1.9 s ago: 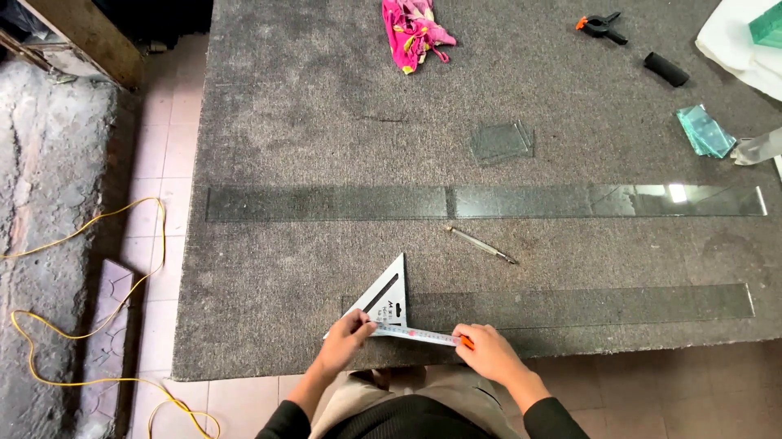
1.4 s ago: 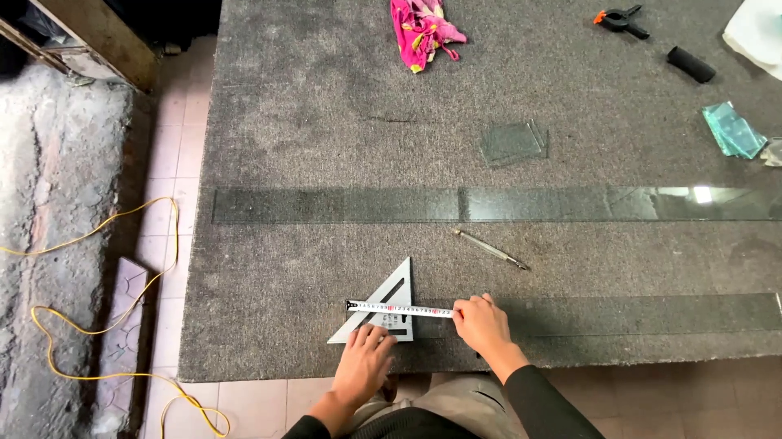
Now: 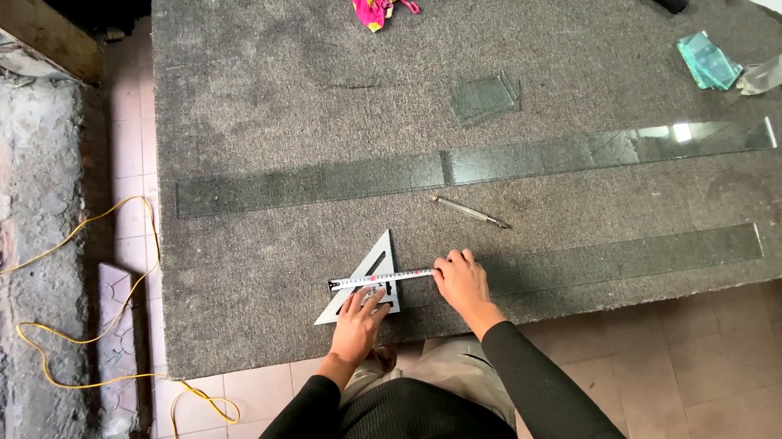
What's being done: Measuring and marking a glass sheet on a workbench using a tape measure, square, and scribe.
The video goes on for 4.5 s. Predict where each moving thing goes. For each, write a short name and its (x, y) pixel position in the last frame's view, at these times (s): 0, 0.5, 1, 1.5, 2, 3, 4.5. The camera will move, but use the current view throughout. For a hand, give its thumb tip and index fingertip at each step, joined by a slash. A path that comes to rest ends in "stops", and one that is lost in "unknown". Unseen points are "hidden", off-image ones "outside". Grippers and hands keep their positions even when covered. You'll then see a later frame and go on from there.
orange tape measure: (446, 272) (446, 271) (445, 272) (447, 270) (447, 270) (485, 260) (544, 230)
pen-shaped metal glass cutter: (470, 212) (470, 212) (470, 212) (470, 212) (470, 212) (470, 212) (431, 293)
left hand: (373, 316)/(386, 308) (374, 314)/(387, 308) (375, 314)/(386, 308) (380, 311)/(386, 309) (379, 312)/(382, 312) (378, 321)/(387, 297) (360, 335)/(384, 301)
right hand: (435, 271)/(441, 272) (435, 271)/(441, 272) (435, 271)/(441, 271) (437, 271)/(441, 273) (438, 271)/(442, 272) (467, 253)/(479, 238) (421, 283)/(417, 282)

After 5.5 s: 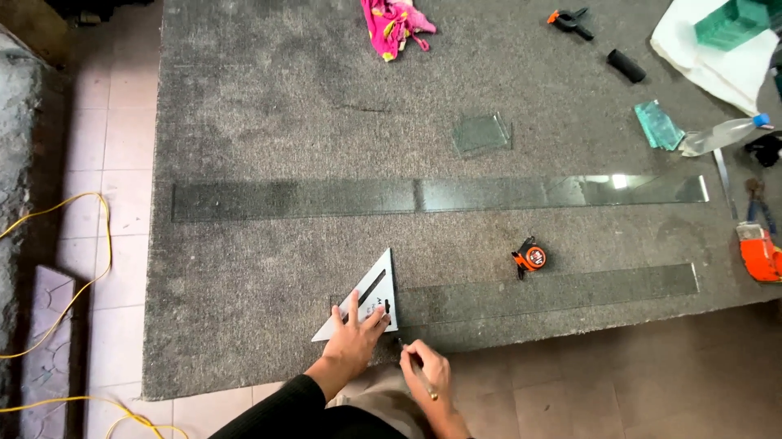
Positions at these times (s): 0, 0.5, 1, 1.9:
silver triangular speed square: (368, 301) (369, 307) (379, 151) (374, 125)
pen-shaped metal glass cutter: (418, 370) (472, 248) stops
left hand: (369, 352)/(388, 315) (364, 338)/(363, 335) (361, 179)/(376, 167) (395, 285)/(376, 308)
right hand: (406, 348)/(409, 359) (459, 280)/(452, 294) (455, 325)/(451, 319) (450, 333)/(443, 283)

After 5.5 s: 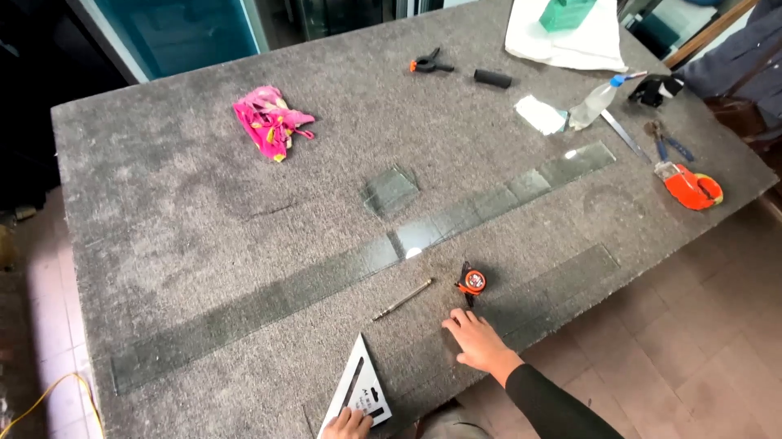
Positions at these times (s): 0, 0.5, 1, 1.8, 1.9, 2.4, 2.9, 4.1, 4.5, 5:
silver triangular speed square: (359, 391) (358, 385) (356, 379) (344, 395) (345, 394) (342, 393) (331, 394) stops
orange tape measure: (472, 280) (472, 280) (472, 280) (473, 284) (470, 287) (469, 302) (444, 404) (431, 414) (423, 408) (403, 420)
right hand: (459, 356)/(445, 327) (439, 383)/(440, 347) (471, 402)/(473, 379) (468, 309)/(466, 279) (470, 310)/(460, 278) (460, 316)/(467, 291) (434, 410)/(436, 406) (420, 415)/(419, 406) (413, 408)/(413, 388) (389, 425)/(386, 381)

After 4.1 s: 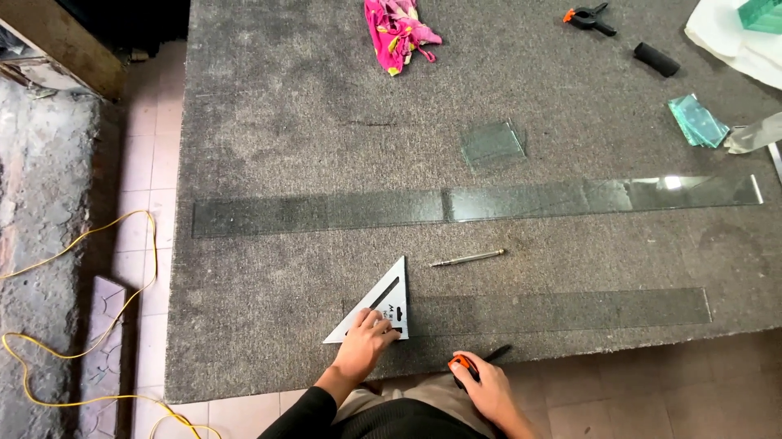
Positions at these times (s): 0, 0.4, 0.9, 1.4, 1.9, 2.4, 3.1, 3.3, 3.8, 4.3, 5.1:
orange tape measure: (463, 368) (460, 360) (442, 361) (452, 350) (459, 309) (457, 305) (456, 303) (455, 304) (455, 302) (523, 267) (531, 271)
pen-shaped metal glass cutter: (468, 259) (468, 259) (468, 259) (468, 259) (468, 259) (468, 259) (468, 259) (468, 259) (468, 259) (468, 259) (460, 273)
left hand: (388, 344)/(397, 335) (383, 338)/(386, 325) (419, 351)/(421, 353) (395, 339)/(394, 346) (389, 360)/(391, 338) (387, 339)/(392, 338) (390, 339)/(396, 335) (390, 339)/(396, 335) (384, 342)/(401, 321) (389, 350)/(401, 321) (379, 350)/(402, 322)
right hand: (455, 365)/(453, 357) (453, 355)/(454, 339) (429, 360)/(435, 322) (440, 352)/(436, 338) (449, 307)/(453, 313) (447, 305)/(449, 306) (445, 302)/(448, 305) (446, 302)/(447, 304) (444, 300)/(446, 302) (502, 264)/(515, 253) (441, 265)/(443, 272)

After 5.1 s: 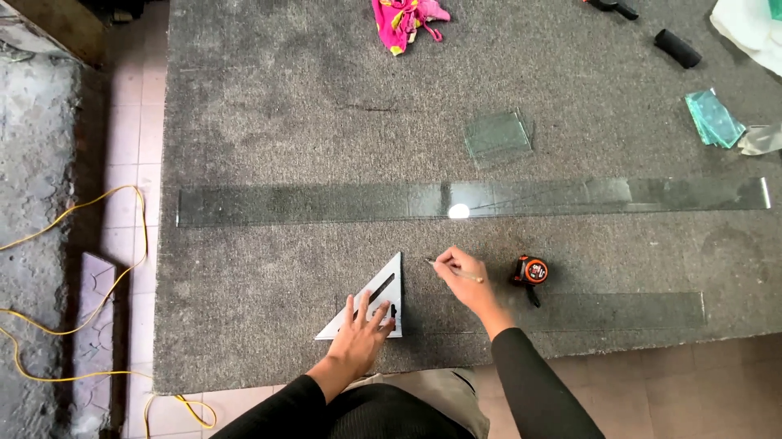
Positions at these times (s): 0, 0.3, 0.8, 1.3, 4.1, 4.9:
silver triangular speed square: (375, 305) (372, 306) (369, 305) (371, 306) (350, 115) (350, 115)
pen-shaped metal glass cutter: (457, 271) (446, 293) (413, 328) (415, 379) (460, 269) (460, 269)
shorter clear glass strip: (523, 313) (523, 313) (523, 313) (523, 313) (541, 336) (518, 326)
left hand: (370, 347)/(395, 318) (369, 351)/(393, 319) (363, 353)/(380, 326) (368, 354)/(390, 317) (378, 310)/(388, 305) (360, 294)/(339, 316)
right hand: (438, 264)/(439, 271) (426, 283)/(425, 292) (399, 309)/(403, 315) (401, 352)/(406, 360) (413, 323)/(424, 322) (395, 293)/(417, 320)

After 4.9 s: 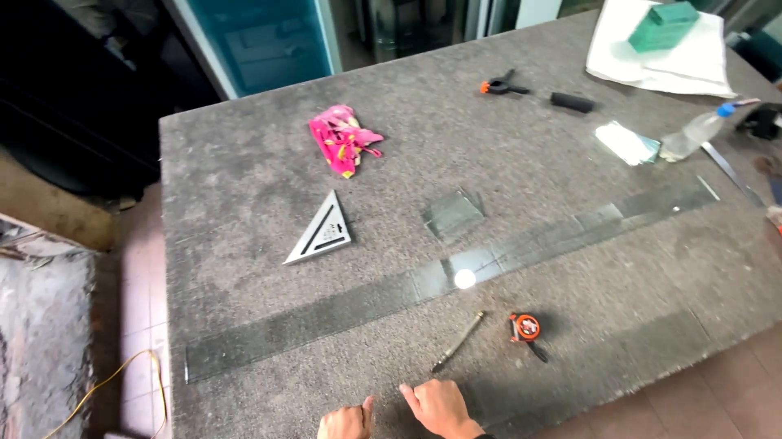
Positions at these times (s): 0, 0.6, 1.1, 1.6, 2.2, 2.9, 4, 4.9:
silver triangular speed square: (324, 233) (324, 233) (324, 233) (324, 233) (323, 236) (339, 363) (392, 415) (381, 407)
shorter clear glass strip: (532, 387) (559, 372) (555, 366) (555, 366) (541, 382) (537, 375) (519, 386) (519, 383)
small rectangular glass piece: hidden (324, 432) (413, 380) (456, 222) (455, 214) stops
left hand: (372, 399)/(357, 429) (305, 405)/(301, 419) (400, 350)/(403, 365) (382, 386)/(381, 370) (312, 263)/(319, 255) (326, 406)/(331, 403) outside outside/(368, 398)
right hand: (402, 388)/(430, 410) (391, 391)/(420, 411) (415, 381)/(410, 378) (457, 227)/(455, 226) (619, 371)/(639, 371) (610, 332)/(622, 338) (620, 332)/(653, 320) outside

